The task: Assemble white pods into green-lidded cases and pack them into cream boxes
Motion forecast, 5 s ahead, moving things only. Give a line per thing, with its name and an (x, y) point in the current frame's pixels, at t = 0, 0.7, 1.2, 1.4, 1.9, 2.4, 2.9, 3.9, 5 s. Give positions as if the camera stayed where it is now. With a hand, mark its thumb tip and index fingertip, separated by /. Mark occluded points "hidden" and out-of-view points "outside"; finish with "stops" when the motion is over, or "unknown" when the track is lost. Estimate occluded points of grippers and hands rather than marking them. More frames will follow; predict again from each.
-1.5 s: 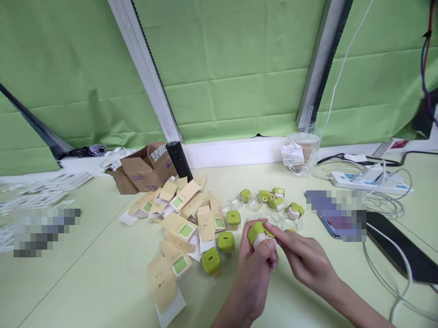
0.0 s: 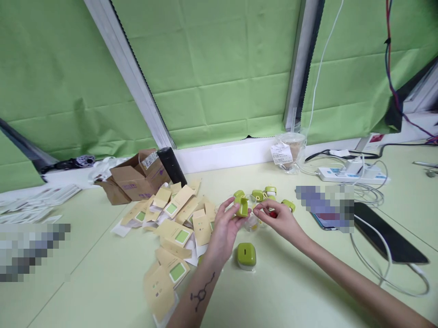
green pod shell: (242, 208) (257, 209) (236, 199) (238, 210) (253, 217) (255, 217) (248, 218) hidden hidden
green pod shell: (289, 205) (289, 205) (289, 205) (289, 205) (289, 205) (289, 205) (286, 204) (247, 234) (250, 234)
white pod: hidden hidden hidden hidden hidden hidden (283, 209) (252, 242) (258, 242)
small red-handled screwdriver: (271, 213) (270, 207) (271, 204) (263, 214) (292, 206) (296, 198) (293, 200) (268, 237) (282, 231)
left hand: (242, 205)/(238, 199) (265, 219)/(254, 205) (245, 208)/(236, 196) (246, 216)/(240, 199) (257, 227)/(256, 212) (259, 222)/(256, 214) (250, 227)/(251, 214) (244, 224)/(250, 217) (271, 243)/(251, 217)
right hand: (254, 212)/(253, 213) (254, 213)/(260, 215) (259, 205)/(260, 208) (259, 216)/(259, 218) (281, 202)/(278, 209) (291, 203)/(286, 199) (291, 211)/(284, 202) (267, 237)/(266, 240) (269, 229)/(258, 220)

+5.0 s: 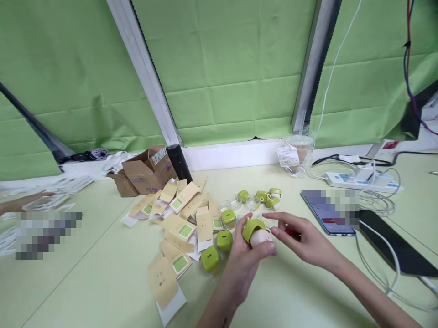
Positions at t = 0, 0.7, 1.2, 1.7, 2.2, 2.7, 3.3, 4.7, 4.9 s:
green pod shell: (254, 229) (244, 202) (265, 214) (264, 222) (235, 210) (257, 200) (270, 214) (257, 217) (257, 217)
green pod shell: (272, 202) (272, 202) (272, 202) (272, 202) (272, 202) (272, 202) (272, 202) (246, 242) (249, 248)
white pod: (261, 239) (270, 210) (269, 212) (268, 214) (267, 216) (267, 216) hidden hidden hidden
white pod: hidden hidden hidden hidden hidden hidden hidden (253, 255) (257, 264)
small red-handled screwdriver: (285, 231) (277, 209) (277, 217) (281, 226) (292, 206) (277, 210) (310, 204) (269, 247) (270, 253)
left hand: (274, 241)/(255, 215) (247, 195)/(242, 195) (268, 221)/(257, 207) (269, 233)/(258, 216) (244, 219)/(230, 202) (263, 204)/(258, 193) (278, 216)/(274, 209) (256, 242)/(252, 243) (259, 255)/(256, 252)
right hand: (273, 227)/(261, 218) (267, 212)/(268, 208) (262, 218)/(264, 225) (262, 225)/(272, 233) (276, 206)/(279, 210) (275, 209)/(274, 211) (297, 201)/(298, 206) (270, 252)/(268, 257) (276, 255)/(261, 243)

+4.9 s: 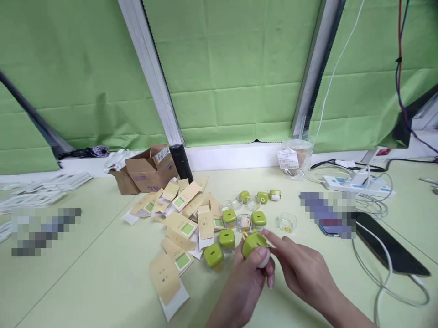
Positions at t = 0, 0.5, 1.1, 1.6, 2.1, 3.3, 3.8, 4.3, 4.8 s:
green pod shell: (254, 243) (273, 208) (288, 205) (280, 197) (293, 203) (290, 213) (276, 215) (272, 214) (272, 215)
green pod shell: (275, 194) (275, 194) (275, 194) (275, 194) (275, 194) (275, 194) (275, 194) (277, 193) (269, 219)
white pod: (262, 258) (284, 216) (292, 215) (295, 220) (295, 220) hidden hidden hidden hidden
white pod: (275, 198) (275, 198) (275, 198) (275, 198) (275, 198) (275, 198) (275, 198) (272, 209) (267, 228)
small red-handled screwdriver: (274, 249) (296, 220) (315, 204) (309, 206) (305, 205) (320, 213) (310, 204) (301, 211) (287, 221)
small yellow loop: hidden hidden hidden (275, 193) (282, 205) (304, 241) stops
left hand: (265, 248)/(260, 247) (292, 222)/(276, 205) (298, 215)/(290, 201) (295, 200)/(289, 198) (304, 208)/(290, 199) (298, 224)/(303, 209) (283, 230)/(283, 211) (284, 218)/(270, 195) (264, 209)/(273, 213)
right hand: (280, 251)/(265, 239) (296, 221)/(280, 204) (308, 200)/(300, 203) (297, 203)/(294, 207) (294, 208)/(304, 217) (311, 216)/(310, 221) (299, 204)/(301, 210) (275, 192)/(276, 188) (275, 230)/(268, 217)

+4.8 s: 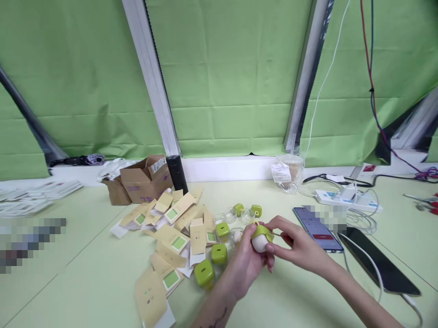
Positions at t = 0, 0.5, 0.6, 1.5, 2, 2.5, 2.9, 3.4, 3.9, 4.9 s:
green pod shell: (262, 233) (252, 287) (241, 279) (254, 273) (263, 253) (245, 205) (234, 203) (223, 212) (228, 223) (201, 208)
white pod: (260, 243) (259, 305) (246, 295) (262, 290) (272, 272) (249, 226) (219, 216) hidden hidden hidden
small red-handled screwdriver: (279, 236) (282, 290) (274, 287) (273, 287) (291, 266) (257, 203) (245, 201) (249, 214) (243, 225) (224, 209)
left hand: (257, 222)/(265, 227) (252, 282)/(258, 269) (240, 274)/(250, 277) (260, 273)/(266, 289) (290, 288)/(273, 256) (251, 229)/(239, 208) (225, 220)/(220, 213) (226, 213)/(224, 206) (233, 231)/(224, 220) (205, 209)/(199, 201)
right hand: (268, 246)/(261, 231) (276, 300)/(267, 290) (272, 301)/(271, 298) (283, 295)/(263, 264) (285, 268)/(271, 250) (245, 204)/(248, 202) (233, 203)/(239, 198) (230, 215)/(232, 209) (232, 227)/(236, 233) (222, 210)/(222, 206)

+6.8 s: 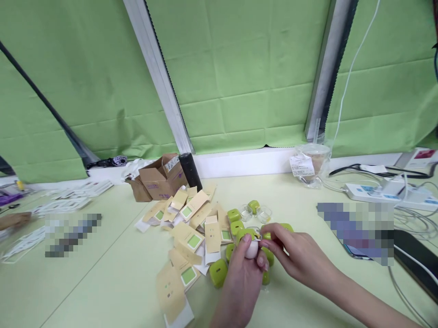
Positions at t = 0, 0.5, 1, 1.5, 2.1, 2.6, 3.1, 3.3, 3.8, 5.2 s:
green pod shell: (246, 236) (251, 232) (256, 216) (254, 209) (266, 208) (261, 198) (273, 201) (273, 199) (271, 198) (260, 208)
white pod: (251, 249) (259, 244) (264, 227) (260, 224) (264, 218) (267, 214) hidden hidden hidden hidden
small red-handled screwdriver: (264, 240) (271, 237) (276, 226) (279, 215) (280, 203) (284, 203) (292, 202) (294, 202) (294, 200) (270, 193)
left hand: (248, 233)/(253, 244) (258, 231)/(261, 241) (272, 231)/(267, 231) (262, 214)/(253, 200) (276, 213)/(274, 203) (264, 191)/(266, 192) (279, 201)/(269, 196) (283, 203)/(268, 196) (280, 202)/(267, 194) (266, 216)/(265, 202)
right hand: (268, 241)/(258, 237) (277, 235)/(259, 225) (282, 224)/(263, 211) (262, 219)/(263, 215) (269, 201)/(269, 207) (268, 198)/(267, 199) (272, 202)/(276, 211) (273, 203)/(282, 213) (273, 202)/(276, 206) (260, 200)/(259, 196)

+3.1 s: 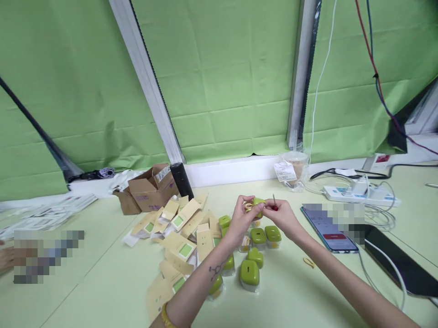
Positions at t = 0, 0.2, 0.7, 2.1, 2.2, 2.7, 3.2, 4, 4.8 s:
green pod shell: (258, 205) (258, 203) (257, 202) (249, 213) (249, 213) (255, 213) (255, 214) stops
green pod shell: hidden hidden hidden hidden hidden (257, 195) (270, 214) (239, 247) (242, 230)
white pod: hidden hidden hidden hidden hidden hidden hidden (237, 262) (247, 241)
small red-handled screwdriver: (275, 205) (276, 205) (277, 202) (258, 199) (250, 199) (262, 191) (273, 203) (250, 257) (262, 238)
left hand: (263, 204)/(255, 200) (266, 205)/(254, 201) (264, 205)/(253, 199) (254, 220)/(253, 207) (257, 222)/(256, 208) (262, 217)/(260, 208) (268, 209)/(264, 199) (230, 243)/(236, 249) (242, 227)/(248, 236)
right hand: (257, 206)/(262, 214) (258, 207)/(267, 215) (259, 206)/(261, 210) (249, 206)/(249, 203) (244, 203)/(243, 200) (255, 194)/(256, 192) (266, 198)/(269, 210) (252, 257)/(249, 260) (267, 235)/(247, 225)

